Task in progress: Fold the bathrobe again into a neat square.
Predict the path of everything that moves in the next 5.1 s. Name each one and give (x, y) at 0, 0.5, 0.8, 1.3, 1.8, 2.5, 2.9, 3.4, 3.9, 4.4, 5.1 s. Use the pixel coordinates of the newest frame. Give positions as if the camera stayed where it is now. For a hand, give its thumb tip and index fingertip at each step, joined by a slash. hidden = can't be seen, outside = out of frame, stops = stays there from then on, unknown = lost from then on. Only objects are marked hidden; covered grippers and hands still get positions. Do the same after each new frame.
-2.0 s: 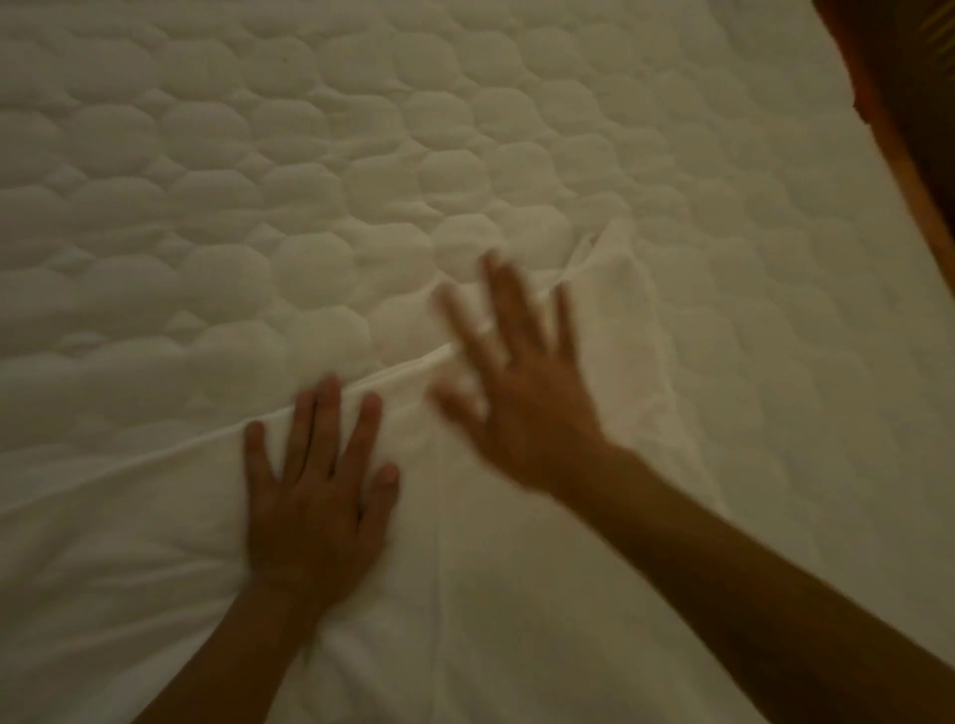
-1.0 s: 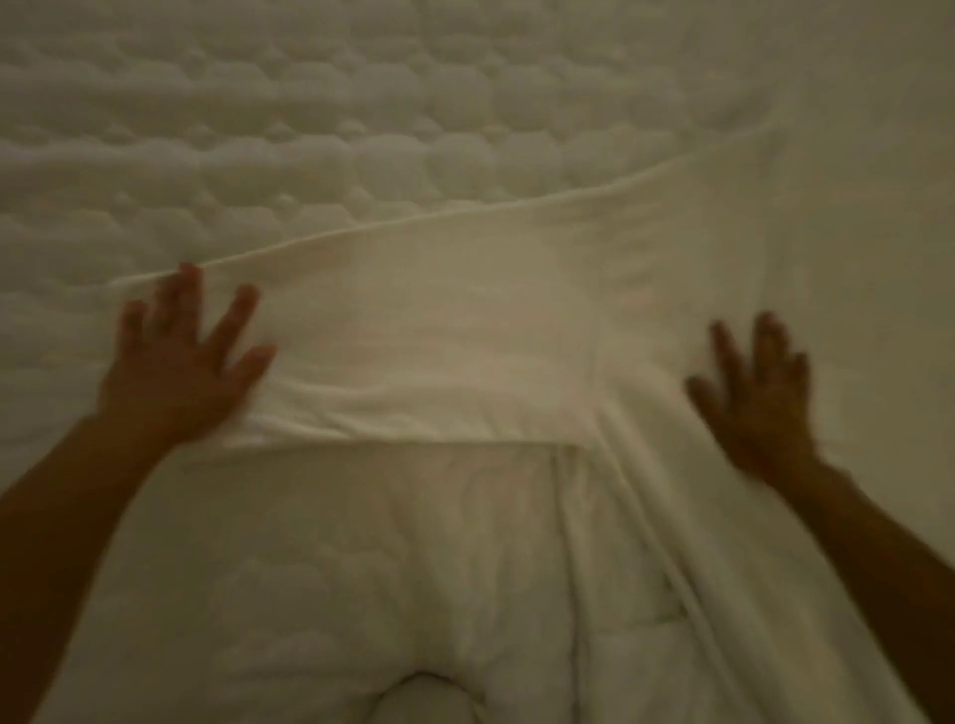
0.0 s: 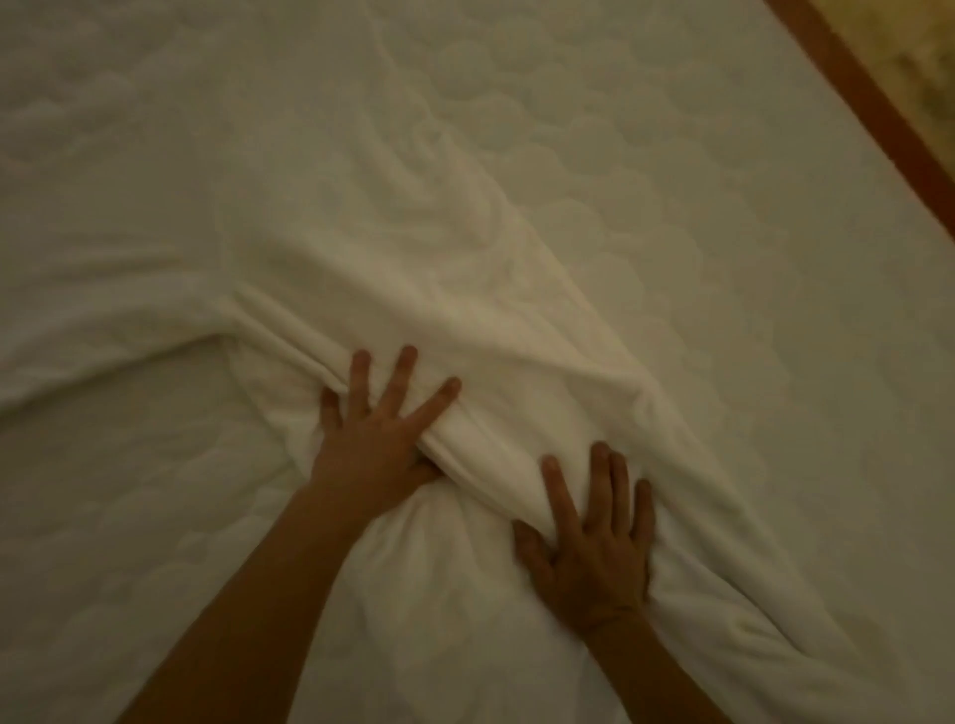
white bathrobe: (448, 373) (563, 559) (638, 638) outside outside outside (557, 653) (554, 681) (536, 651) (424, 372) (416, 378)
left hand: (457, 463)/(452, 373) (510, 582)/(538, 501) outside/(751, 719) outside outside outside outside outside outside (262, 336)/(252, 368) (238, 391)/(243, 431)
right hand: (525, 521)/(553, 456) (538, 543)/(562, 470) outside/(815, 652) outside outside outside outside outside (785, 705)/(804, 658) (545, 459)/(555, 393) (549, 453)/(561, 391)

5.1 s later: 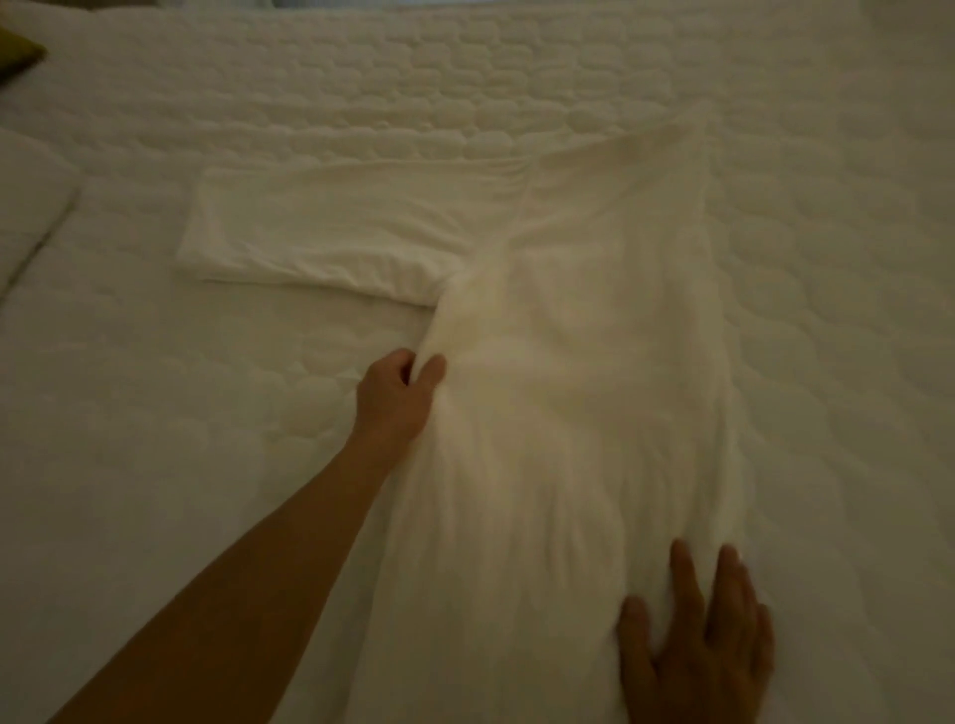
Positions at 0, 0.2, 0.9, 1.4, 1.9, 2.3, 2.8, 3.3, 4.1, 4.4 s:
white bathrobe: (567, 440) (556, 455) (539, 671) outside outside (567, 465) (569, 323) (563, 309) (553, 454) (548, 579)
left hand: (441, 360)/(424, 388) (458, 397)/(437, 413) outside outside outside (547, 561)/(519, 498) (566, 276)/(560, 225) (552, 200)/(550, 160) (542, 362)/(527, 309) outside/(521, 642)
right hand: (639, 595)/(686, 549) (638, 605)/(685, 548) outside outside outside (558, 585)/(588, 507) (578, 263)/(608, 213) (582, 191)/(617, 147) (583, 370)/(615, 325) (563, 719)/(605, 633)

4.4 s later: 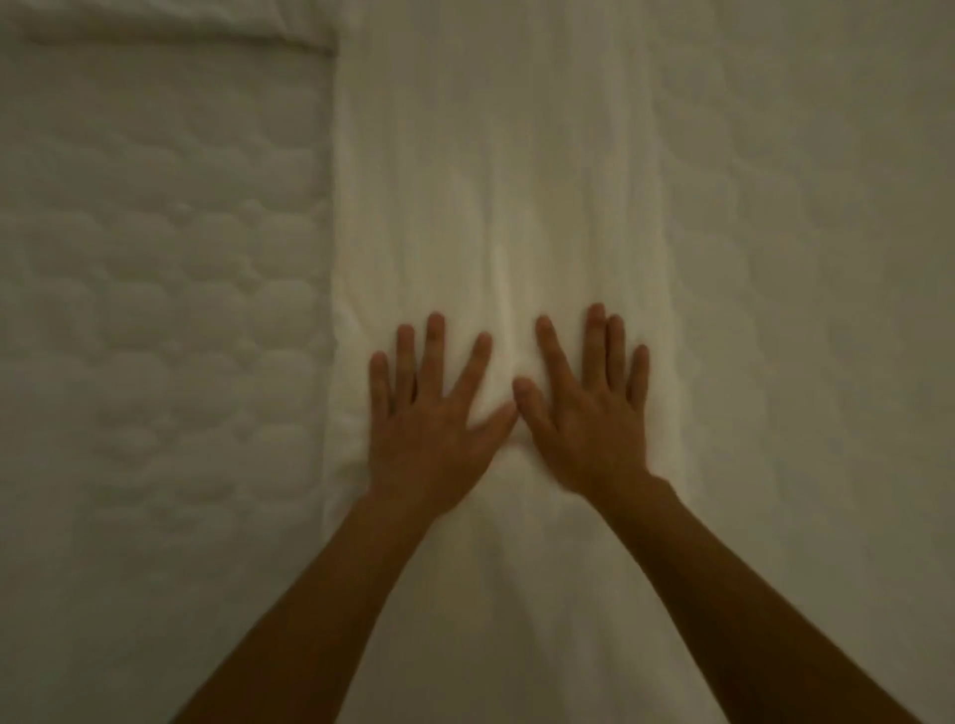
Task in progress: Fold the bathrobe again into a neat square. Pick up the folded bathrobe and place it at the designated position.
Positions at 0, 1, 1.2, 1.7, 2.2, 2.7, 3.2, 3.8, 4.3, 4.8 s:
white bathrobe: (500, 284) (518, 387) (548, 323) (507, 229) (495, 208) (497, 152) (497, 165) (508, 153) (497, 121) outside
left hand: (509, 413)/(481, 344) outside/(309, 681) (231, 486)/(273, 463) (396, 319)/(308, 340) (367, 271)/(341, 266) (387, 195)/(309, 151) (482, 347)/(456, 283) (489, 225)/(464, 166) (478, 213)/(455, 162) outside
right hand: (523, 384)/(552, 319) outside/(697, 712) outside/(819, 432) (627, 308)/(656, 325) (614, 248)/(628, 267) (621, 184)/(675, 152) (513, 356)/(531, 286) (552, 219)/(580, 164) (544, 192)/(581, 151) (156, 29)/outside

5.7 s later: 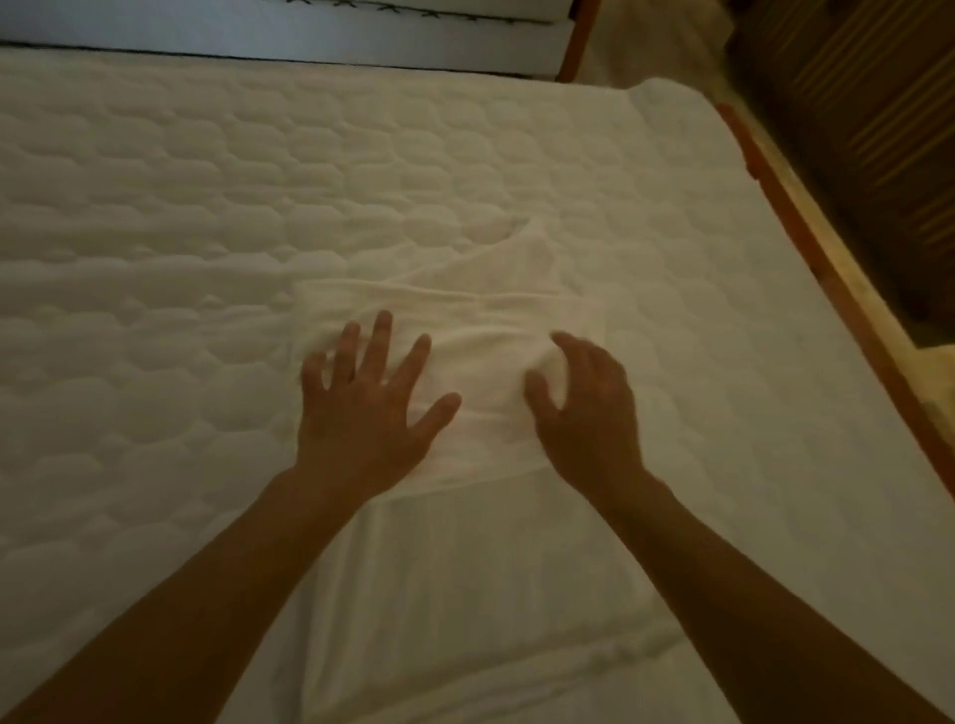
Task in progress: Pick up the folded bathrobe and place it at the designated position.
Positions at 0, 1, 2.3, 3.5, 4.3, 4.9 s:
white bathrobe: (470, 493) (475, 605) (456, 365) (477, 376) (378, 647) (371, 529)
left hand: (453, 398)/(422, 336) outside (449, 393)/(425, 326) (364, 332)/(288, 336) outside unknown
right hand: (530, 367)/(550, 337) outside/(735, 710) (500, 333)/(523, 269) (535, 337)/(574, 358) outside unknown

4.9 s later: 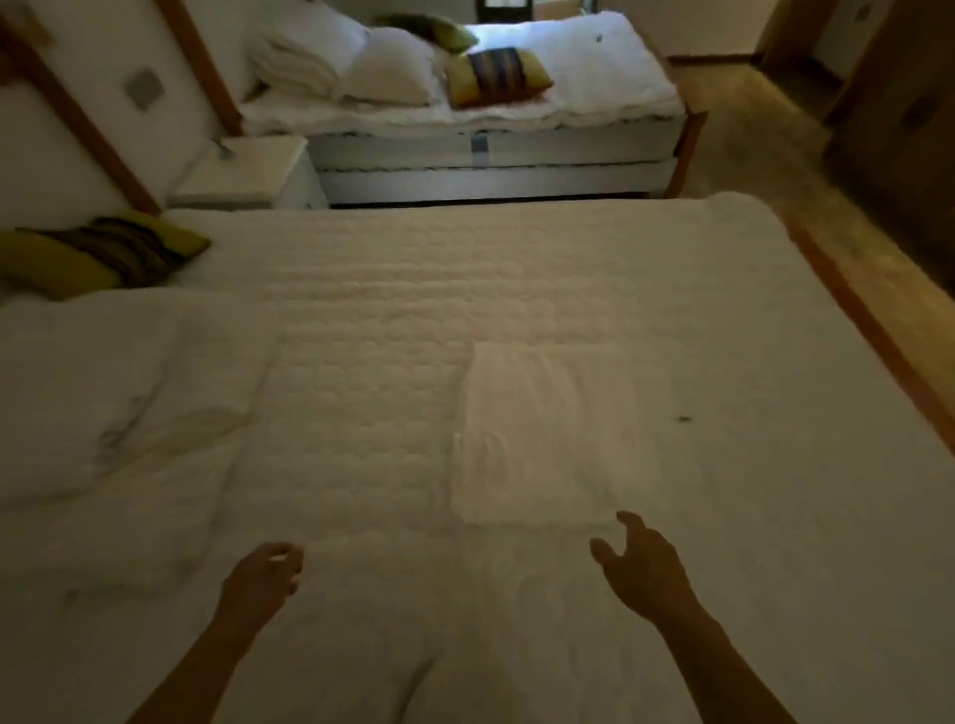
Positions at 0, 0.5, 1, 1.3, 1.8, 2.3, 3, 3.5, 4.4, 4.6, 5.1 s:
white bathrobe: (549, 430) (549, 430) (549, 430) (549, 430) (549, 430) (553, 481) (559, 565) hidden hidden hidden hidden
white bathrobe: (75, 388) (75, 388) (75, 388) (72, 404) (36, 399) (386, 409) (555, 429) (550, 456) hidden hidden hidden
left hand: (302, 559)/(300, 564) outside outside outside unknown
right hand: (592, 538)/(621, 516) (225, 502)/(272, 475) (34, 412)/(95, 403) (75, 398)/(126, 406) (71, 366)/(109, 370) (427, 340)/(435, 356) (604, 409)/(611, 418) (648, 453)/(644, 455) unknown

